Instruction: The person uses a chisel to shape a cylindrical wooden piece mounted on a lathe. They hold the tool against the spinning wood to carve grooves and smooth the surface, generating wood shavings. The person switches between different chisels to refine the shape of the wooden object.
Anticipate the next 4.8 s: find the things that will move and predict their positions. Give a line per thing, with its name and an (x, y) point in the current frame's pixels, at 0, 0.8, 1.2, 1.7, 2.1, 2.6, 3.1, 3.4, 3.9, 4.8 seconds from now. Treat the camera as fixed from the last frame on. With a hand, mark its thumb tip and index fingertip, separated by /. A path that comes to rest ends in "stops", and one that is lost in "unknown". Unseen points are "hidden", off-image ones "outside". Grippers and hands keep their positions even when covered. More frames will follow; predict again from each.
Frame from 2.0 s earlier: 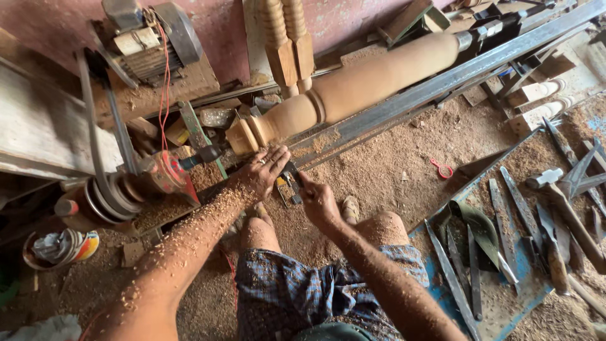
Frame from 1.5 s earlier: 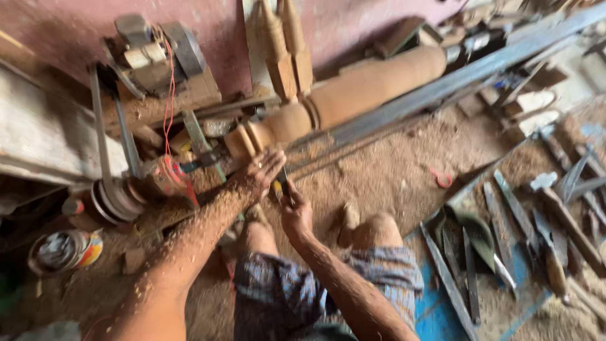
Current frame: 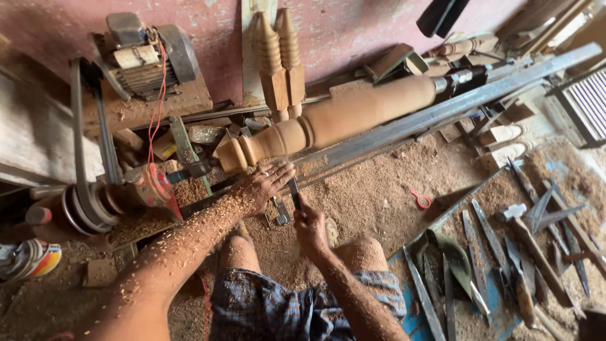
flat metal chisel: (295, 195) (293, 196) (296, 193) (292, 191) (293, 192) (300, 190) (302, 183) (297, 186) (286, 190) (294, 186)
left hand: (281, 198)/(293, 171) (283, 196)/(291, 170) (277, 187)/(287, 165) (280, 185)/(289, 165) (281, 192)/(290, 167) (272, 197)/(287, 166) (274, 192)/(286, 164) (277, 191)/(287, 164) (274, 186)/(284, 164) (272, 189)/(280, 164)
right hand: (300, 214)/(299, 197) (293, 219)/(297, 197) (298, 213)/(299, 192) (291, 212)/(295, 189) (295, 212)/(299, 191) (309, 209)/(306, 191) (315, 197)/(308, 183) (303, 202)/(298, 188) (285, 212)/(290, 189) (305, 202)/(298, 186)

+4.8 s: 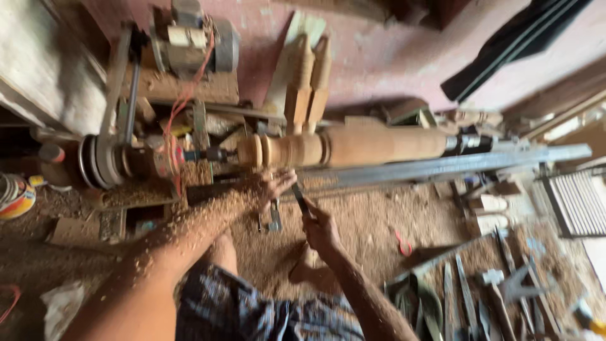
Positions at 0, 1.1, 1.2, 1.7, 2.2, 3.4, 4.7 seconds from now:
flat metal chisel: (300, 199) (300, 200) (301, 202) (295, 204) (284, 209) (287, 201) (287, 204)
left hand: (277, 196)/(293, 174) (284, 198)/(294, 173) (284, 194)/(294, 174) (279, 188)/(290, 176) (280, 197)/(291, 181) (266, 185)/(289, 177) (282, 197)/(296, 179)
right hand: (307, 217)/(305, 199) (302, 223)/(303, 205) (306, 222)/(306, 202) (296, 224)/(296, 206) (283, 215)/(283, 201) (287, 220)/(291, 198) (279, 218)/(289, 201)

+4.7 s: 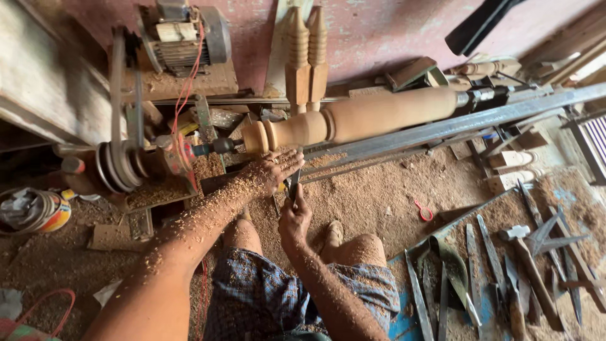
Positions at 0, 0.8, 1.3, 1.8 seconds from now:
flat metal chisel: (294, 186) (307, 175) (300, 186) (302, 183)
left hand: (289, 180)/(301, 160) (280, 167)/(297, 153) (285, 178)/(303, 160) (287, 178)/(290, 157)
right hand: (288, 200)/(296, 183) (314, 194)/(311, 173) (296, 203)/(305, 183) (311, 202)/(306, 183)

